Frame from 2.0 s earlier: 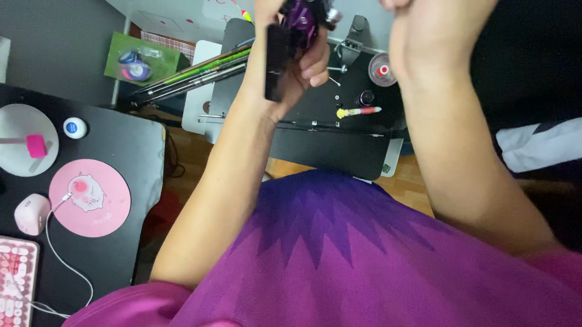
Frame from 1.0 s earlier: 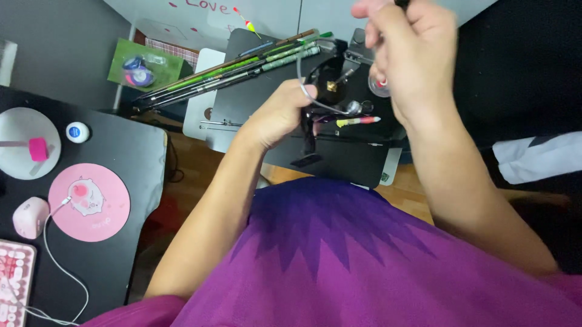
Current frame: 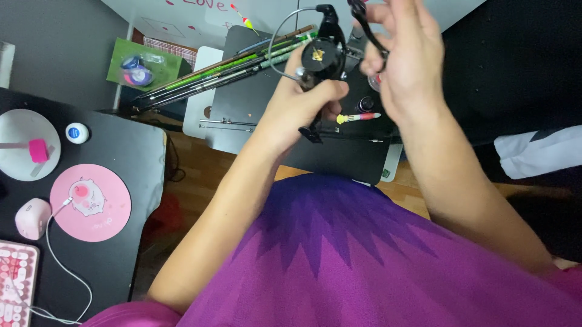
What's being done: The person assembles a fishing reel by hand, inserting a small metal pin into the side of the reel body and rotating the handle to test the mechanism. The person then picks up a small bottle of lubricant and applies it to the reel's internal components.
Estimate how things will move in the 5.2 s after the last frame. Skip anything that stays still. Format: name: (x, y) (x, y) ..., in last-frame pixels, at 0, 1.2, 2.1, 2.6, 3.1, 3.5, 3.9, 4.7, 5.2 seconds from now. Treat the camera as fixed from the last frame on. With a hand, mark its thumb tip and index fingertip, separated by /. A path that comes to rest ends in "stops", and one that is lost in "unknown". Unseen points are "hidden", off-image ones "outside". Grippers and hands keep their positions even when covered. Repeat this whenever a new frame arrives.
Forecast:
black and purple fishing reel body: (322, 71) (340, 85) (357, 64) (345, 70) (352, 48) (379, 46) (365, 42) (373, 35) (376, 39)
black reel crank handle: (366, 27) hidden hidden (289, 29) (300, 27) (292, 29) (302, 42) (303, 40) (307, 41)
left hand: (343, 87)/(328, 52) (337, 88)/(346, 87) (332, 41)/(330, 24) (293, 35)/(295, 12) (306, 33)/(303, 5) (316, 30)/(315, 13) (326, 41)/(320, 28) (326, 40)/(319, 24) (335, 46)/(328, 28)
right hand: outside/(369, 13) (354, 39)/(333, 54) (412, 18)/(359, 28) outside/(334, 31) (405, 10)/(339, 42) outside/(360, 15) outside/(354, 8) outside/(364, 9) outside/(367, 17)

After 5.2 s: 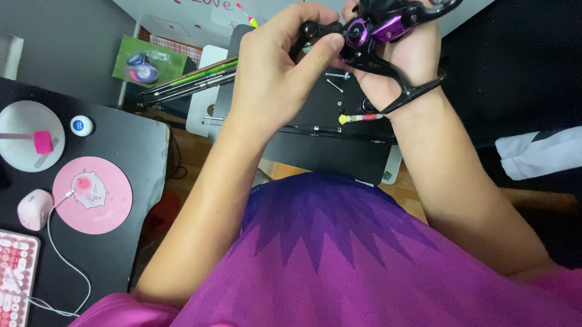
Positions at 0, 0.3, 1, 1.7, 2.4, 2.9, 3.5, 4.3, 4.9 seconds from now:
black and purple fishing reel body: (380, 33) (378, 35) (370, 38) (376, 38) (348, 27) (357, 25) (334, 41) (314, 91) (305, 82)
black reel crank handle: (310, 33) (310, 33) (313, 22) (326, 38) (300, 25) (306, 21) (296, 58) (285, 102) (275, 91)
left hand: (338, 39)/(331, 20) (334, 42)/(333, 21) (334, 30)/(326, 16) (344, 51)/(343, 29) (331, 31)/(332, 46) (327, 26)/(332, 55) (317, 54)/(335, 80) (296, 113)/(308, 112) (298, 100)/(308, 102)
right hand: outside/(371, 10) outside/(359, 10) outside/(377, 2) outside (367, 3)/outside outside (371, 14)/(353, 2) (334, 76)/(324, 52) (348, 77)/(332, 60)

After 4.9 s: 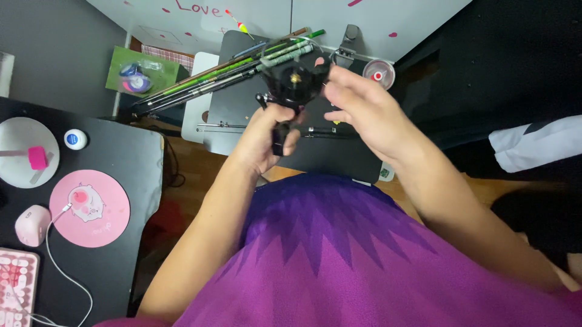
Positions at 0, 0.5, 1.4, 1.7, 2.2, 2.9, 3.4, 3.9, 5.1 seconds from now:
black and purple fishing reel body: (293, 91) (288, 88) (267, 64) (262, 64) (237, 68) (237, 68) (230, 67) (237, 61) (244, 59)
black reel crank handle: (264, 101) (260, 96) hidden hidden (247, 111) (249, 110) (208, 78) (210, 71) (255, 97)
small black screw cap with metal pin: (331, 110) (331, 110) (331, 110) (331, 110) (331, 110) (331, 110) (331, 110) hidden (283, 50)
left hand: (286, 109)/(297, 110) (280, 104)/(292, 107) (262, 82)/(280, 90) (259, 83)/(281, 88) (235, 88)/(260, 91) (235, 86)/(260, 84) (228, 83)/(252, 84) (232, 77)/(254, 84) (232, 64)/(272, 59)
right hand: (334, 86)/(317, 70) (341, 72)/(333, 47) (345, 126)/(346, 133) (337, 131)/(338, 135) (297, 162)/(297, 159) (310, 143)/(313, 128) (344, 108)/(352, 99) (340, 111)/(345, 104) (294, 50)/(297, 31)

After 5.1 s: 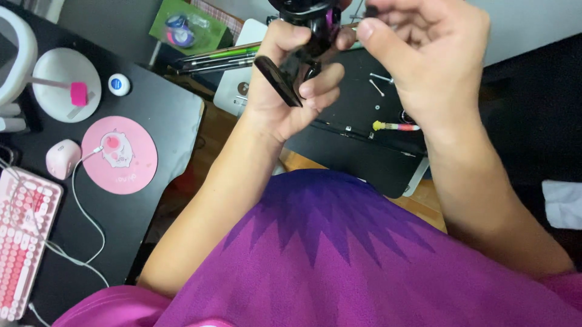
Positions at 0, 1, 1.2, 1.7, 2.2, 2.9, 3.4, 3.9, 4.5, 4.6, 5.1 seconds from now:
black and purple fishing reel body: (311, 25) (333, 17) (331, 17) (331, 19) (332, 23) (334, 28) (332, 35) (328, 35) (318, 77) (318, 85) (320, 90)
black reel crank handle: (312, 69) (292, 28) (289, 27) (291, 30) (294, 32) (295, 44) (297, 47) (294, 49) (291, 85) (289, 95) (293, 99)
small black screw cap with metal pin: (369, 13) (358, 29) (356, 32) (359, 30) (359, 35) (359, 44) (360, 49) (354, 55) hidden hidden hidden
left hand: (297, 28)/(339, 31) (326, 38)/(346, 46) (323, 38)/(345, 45) (324, 38)/(345, 48) (326, 40)/(345, 50) (322, 51)/(346, 64) (325, 59)/(350, 66) (322, 59)/(346, 64) (314, 95)/(332, 101) (313, 104)/(331, 107) (316, 108)/(333, 112)
right hand: (367, 24)/(376, 3) (362, 32)/(367, 25) (361, 37)/(365, 20) (362, 38)/(367, 9) (359, 46)/(368, 21) (370, 46)/(365, 47) (370, 45)/(372, 42) (361, 59)/(363, 51) (345, 86)/(346, 84) (340, 99)/(341, 86) (340, 108)/(345, 98)

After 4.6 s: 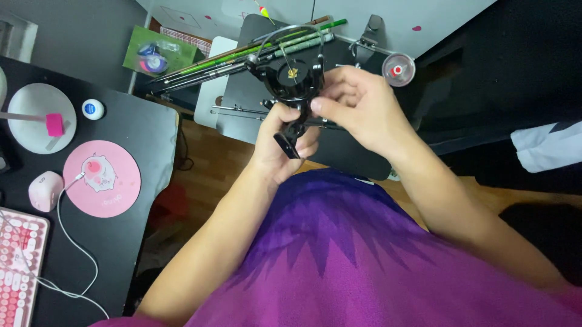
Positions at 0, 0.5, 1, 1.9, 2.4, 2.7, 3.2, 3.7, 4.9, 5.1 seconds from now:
black reel crank handle: (268, 104) (273, 107) (273, 104) (274, 105) (275, 104) (273, 104) (275, 104) (273, 104) (276, 97) (278, 96)
left hand: (293, 110)/(311, 110) (297, 112)/(313, 114) (295, 109)/(312, 112) (297, 110)/(315, 113) (299, 110)/(315, 114) (297, 109)/(314, 113) (297, 110)/(315, 115) (296, 109)/(314, 112) (300, 102)/(320, 107) (301, 101)/(320, 105)
right hand: (319, 101)/(318, 89) (319, 110)/(323, 100) (320, 103)/(321, 93) (323, 101)/(320, 94) (325, 102)/(324, 91) (323, 103)/(322, 93) (323, 101)/(322, 94) (323, 100)/(323, 94) (326, 98)/(328, 93) (328, 90)/(329, 87)

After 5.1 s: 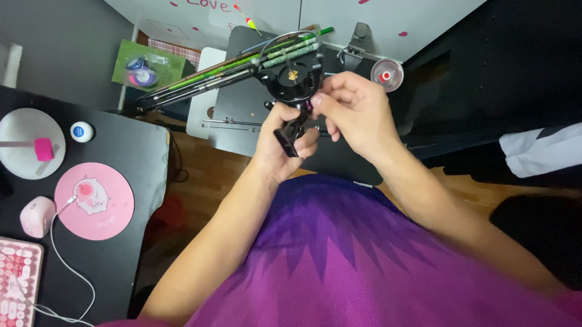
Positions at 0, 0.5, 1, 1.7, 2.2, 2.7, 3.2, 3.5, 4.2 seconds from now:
black and purple fishing reel body: (293, 92) (292, 92) (293, 90) (298, 71) (295, 59) (295, 64) (292, 87) (294, 95) (294, 101)
black reel crank handle: (269, 105) (268, 106) (270, 104) (273, 91) (305, 112) (268, 87) (267, 107) (270, 114) (270, 119)
left hand: (292, 109)/(311, 113) (292, 109)/(308, 110) (292, 109)/(307, 117) (297, 88)/(317, 98) (292, 78)/(316, 89) (294, 82)/(313, 96) (291, 103)/(309, 112) (293, 112)/(309, 122) (292, 117)/(307, 127)
right hand: (318, 98)/(319, 95) (316, 106)/(316, 101) (317, 104)/(319, 95) (326, 83)/(325, 74) (325, 78)/(324, 64) (324, 77)/(324, 74) (319, 93)/(320, 90) (319, 102)/(317, 101) (316, 111)/(316, 115)

